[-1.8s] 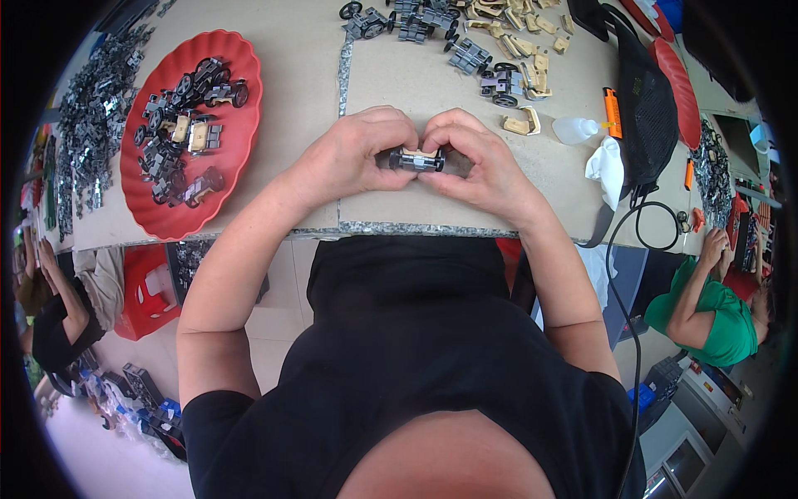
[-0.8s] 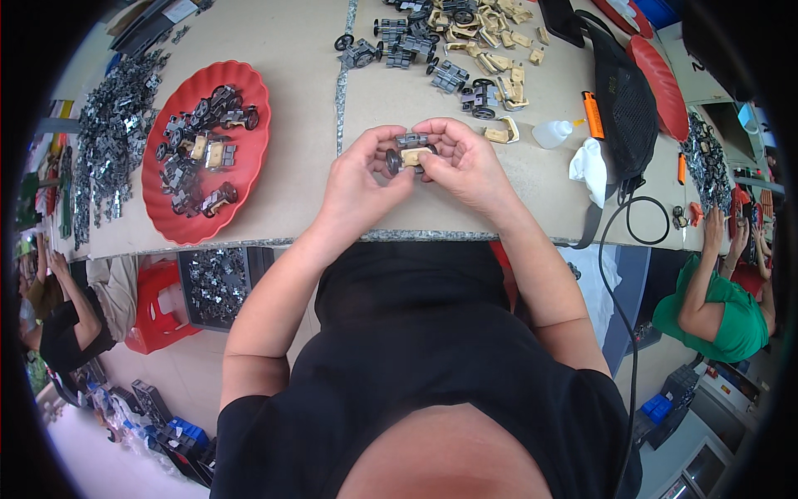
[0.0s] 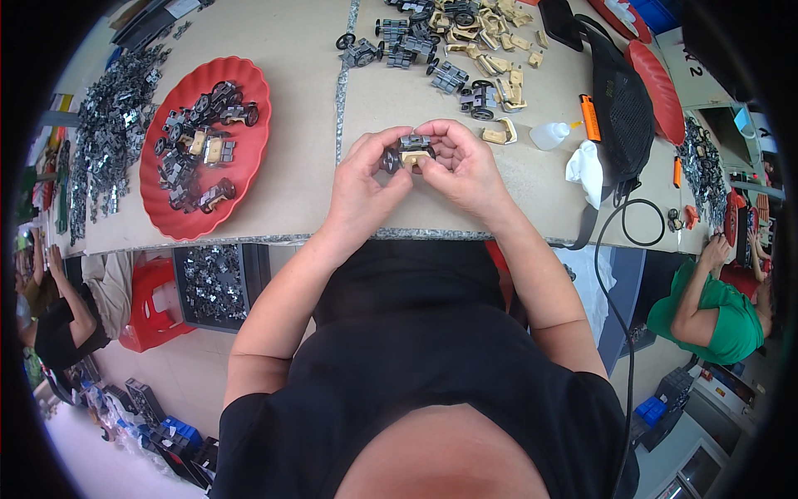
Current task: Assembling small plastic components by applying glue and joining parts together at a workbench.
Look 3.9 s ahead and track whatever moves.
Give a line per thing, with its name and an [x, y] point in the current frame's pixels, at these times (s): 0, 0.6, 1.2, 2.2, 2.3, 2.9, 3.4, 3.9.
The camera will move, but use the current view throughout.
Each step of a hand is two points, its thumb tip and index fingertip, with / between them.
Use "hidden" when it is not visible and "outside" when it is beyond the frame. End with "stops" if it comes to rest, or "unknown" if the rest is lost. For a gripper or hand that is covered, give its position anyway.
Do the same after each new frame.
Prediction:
grey wheeled assembly with tan cover: [410, 155] [408, 155] [409, 160] [408, 177] [407, 180] [333, 151] hidden hidden
left hand: [405, 169]/[406, 131] [400, 164]/[400, 134] [408, 166]/[407, 136] [395, 192]/[396, 169] [397, 195]/[397, 173] [331, 166]/[320, 141] [403, 134]/[407, 112] [472, 145]/[471, 137]
right hand: [420, 162]/[417, 133] [418, 156]/[413, 139] [414, 164]/[414, 148] [416, 192]/[410, 165] [417, 196]/[411, 170] [413, 173]/[415, 137] [507, 150]/[516, 136] [536, 145]/[558, 128]

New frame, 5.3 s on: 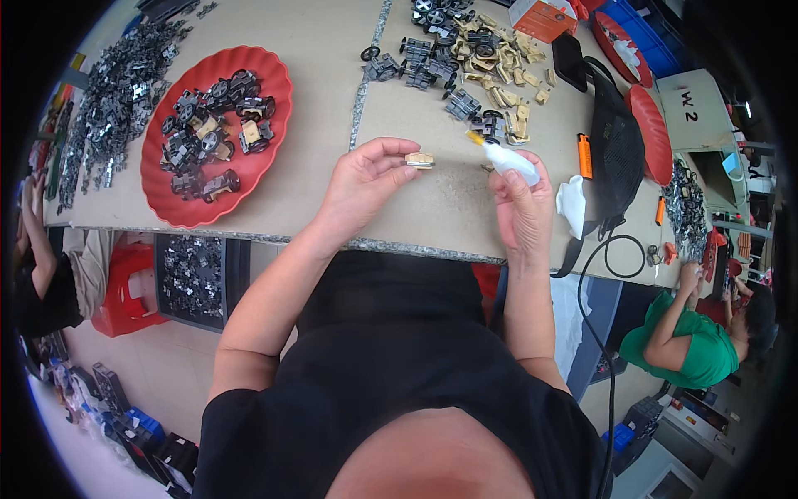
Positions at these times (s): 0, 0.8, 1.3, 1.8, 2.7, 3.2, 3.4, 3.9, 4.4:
glue bottle with yellow nozzle: [511, 163] [485, 176] [483, 175] [481, 178] [481, 177] [503, 173] [535, 163] stops
tan plastic cover piece: [419, 160] [420, 160] [420, 161] [420, 160] [418, 160] [417, 157] [417, 157] [464, 172] [497, 185]
right hand: [508, 171]/[508, 150] [477, 179]/[488, 160] [473, 180]/[483, 162] [470, 180]/[482, 164] [465, 181]/[483, 165] [490, 174]/[505, 160] [522, 163]/[543, 151] [531, 167]/[552, 156] [509, 191]/[474, 171]

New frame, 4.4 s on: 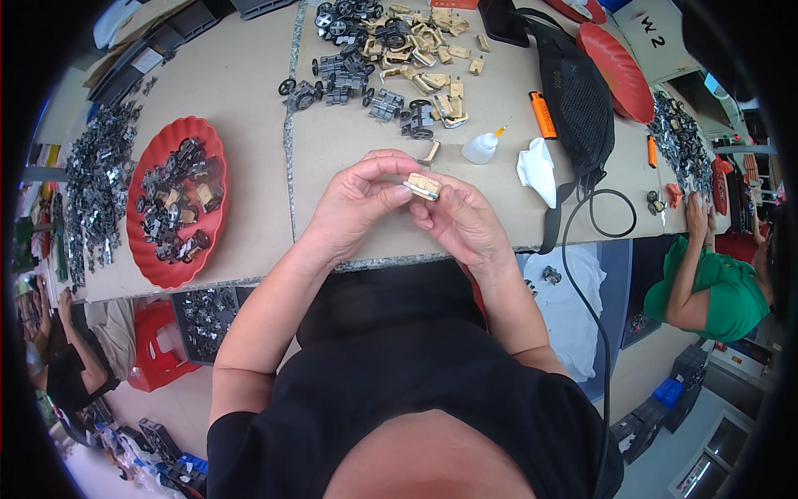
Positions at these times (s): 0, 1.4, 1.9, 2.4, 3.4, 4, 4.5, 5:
tan plastic cover piece: [423, 186] [394, 187] [377, 189] [372, 191] [363, 192] [358, 193] [358, 209] [359, 214]
grey chassis with black wheels: [418, 119] [375, 189] [362, 196] [364, 196] [357, 199] [352, 199] [357, 216] [359, 221]
left hand: [409, 193]/[418, 167] [369, 214]/[371, 170] [362, 220]/[360, 178] [356, 210]/[356, 181] [351, 215]/[350, 188] [353, 213]/[346, 186] [347, 227]/[347, 203] [352, 230]/[352, 212]
right hand: [447, 186]/[407, 175] [404, 199]/[396, 170] [387, 203]/[377, 169] [383, 202]/[377, 173] [370, 195]/[370, 181] [363, 223]/[357, 190] [371, 230]/[366, 205] [373, 231]/[368, 212]

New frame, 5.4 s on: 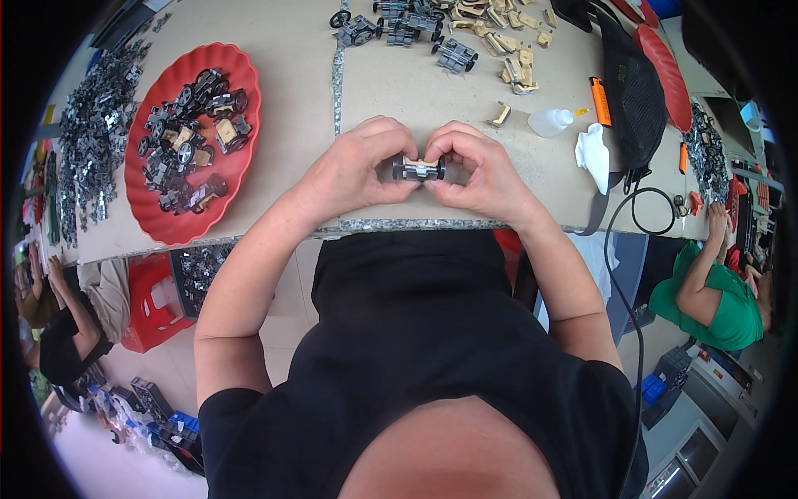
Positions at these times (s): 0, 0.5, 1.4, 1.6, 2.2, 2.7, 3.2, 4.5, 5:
glue bottle with yellow nozzle: [550, 121] [550, 121] [550, 121] [550, 121] [550, 121] [550, 121] [550, 121] [549, 121] [476, 111]
tan plastic cover piece: [420, 163] [414, 145] [418, 156] [418, 158] [412, 148] [420, 153] [418, 161] hidden hidden
tan plastic cover piece: [500, 116] [500, 116] [500, 116] [500, 116] [500, 116] [500, 116] [500, 116] hidden [437, 133]
grey chassis with black wheels: [418, 171] [414, 158] [414, 141] [415, 145] [408, 160] [418, 161] [417, 168] [174, 140] [174, 140]
left hand: [408, 178]/[409, 159] [389, 170]/[401, 151] [414, 162]/[407, 129] [408, 166]/[406, 132] [402, 143]/[401, 125] [408, 184]/[422, 146] [408, 183]/[411, 158] [434, 147]/[444, 128] [427, 118]/[431, 113]
right hand: [432, 185]/[430, 163] [434, 161]/[428, 130] [425, 162]/[426, 117] [426, 164]/[427, 115] [426, 176]/[421, 123] [432, 185]/[428, 155] [430, 185]/[425, 157] [543, 126]/[553, 109] [497, 110]/[472, 86]

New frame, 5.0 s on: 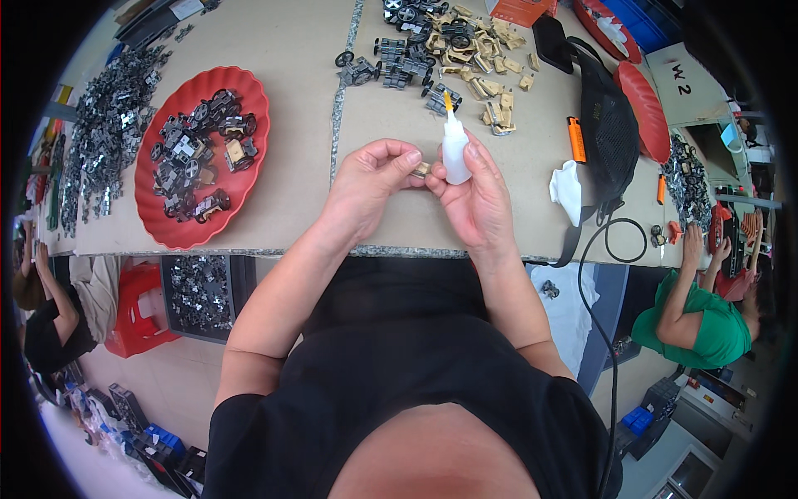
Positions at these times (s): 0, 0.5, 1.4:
glue bottle with yellow nozzle: [455, 150] [494, 148] hidden
tan plastic cover piece: [421, 168] [400, 160] [403, 162]
left hand: [413, 155]/[417, 150] [397, 167]/[402, 147] [396, 170]/[403, 147]
right hand: [475, 149]/[455, 127] [501, 150]/[497, 133] unknown

